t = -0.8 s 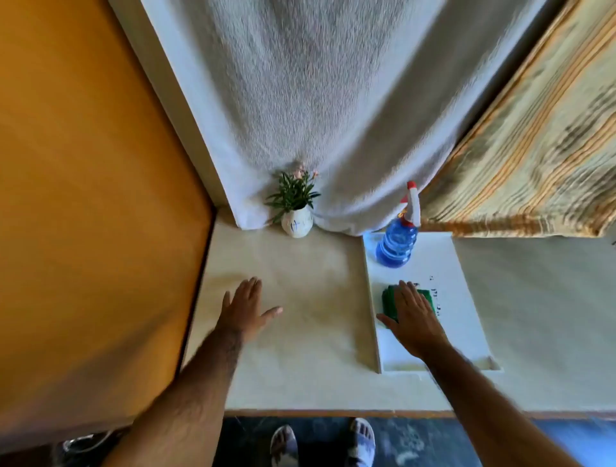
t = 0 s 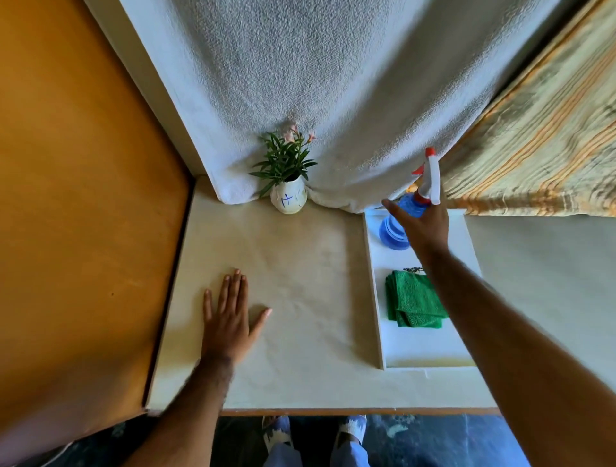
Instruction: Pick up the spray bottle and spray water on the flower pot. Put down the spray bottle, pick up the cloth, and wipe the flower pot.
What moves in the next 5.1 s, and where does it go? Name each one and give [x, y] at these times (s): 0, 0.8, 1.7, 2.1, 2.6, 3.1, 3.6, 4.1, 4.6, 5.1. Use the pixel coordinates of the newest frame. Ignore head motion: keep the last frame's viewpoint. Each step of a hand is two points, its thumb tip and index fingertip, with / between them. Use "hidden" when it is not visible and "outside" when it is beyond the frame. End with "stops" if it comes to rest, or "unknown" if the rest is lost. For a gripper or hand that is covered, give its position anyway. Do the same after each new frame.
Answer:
blue spray bottle: [408, 210] [330, 265] [321, 267] [375, 219] [410, 214] [416, 214] stops
green cloth: [416, 299] [416, 299] [416, 299] [416, 299] [416, 299] [416, 299] [410, 296] [379, 290] [271, 215] [279, 218]
right hand: [386, 202]/[417, 187] [308, 240]/[302, 232] [297, 230]/[300, 231] [374, 194]/[374, 195] [412, 181]/[420, 182] [403, 237]/[436, 209] [417, 320]/[409, 284] [397, 308]/[381, 277] [287, 224]/[270, 213] [292, 227]/[273, 218]

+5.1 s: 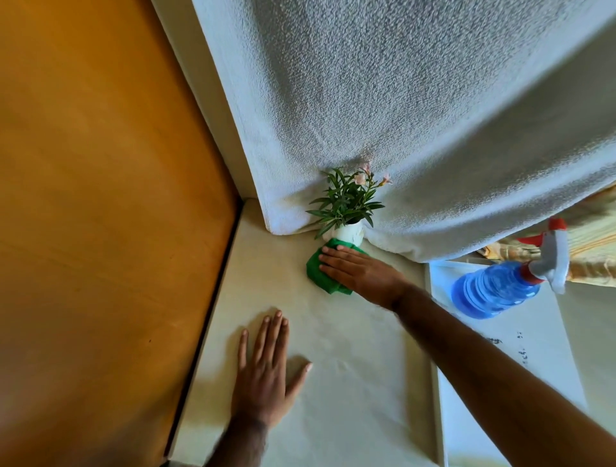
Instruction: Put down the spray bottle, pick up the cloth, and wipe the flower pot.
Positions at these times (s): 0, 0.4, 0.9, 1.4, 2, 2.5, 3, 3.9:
green cloth: [335, 266] [332, 257] [328, 271] [336, 277] [333, 277] [347, 273] [366, 300] [510, 413]
right hand: [345, 273]/[325, 260] [338, 262]/[322, 254] [340, 272]/[318, 265] [348, 275]/[329, 268] [347, 275]/[325, 269] [355, 276]/[338, 265] [382, 302]/[361, 271] [473, 412]/[485, 363]

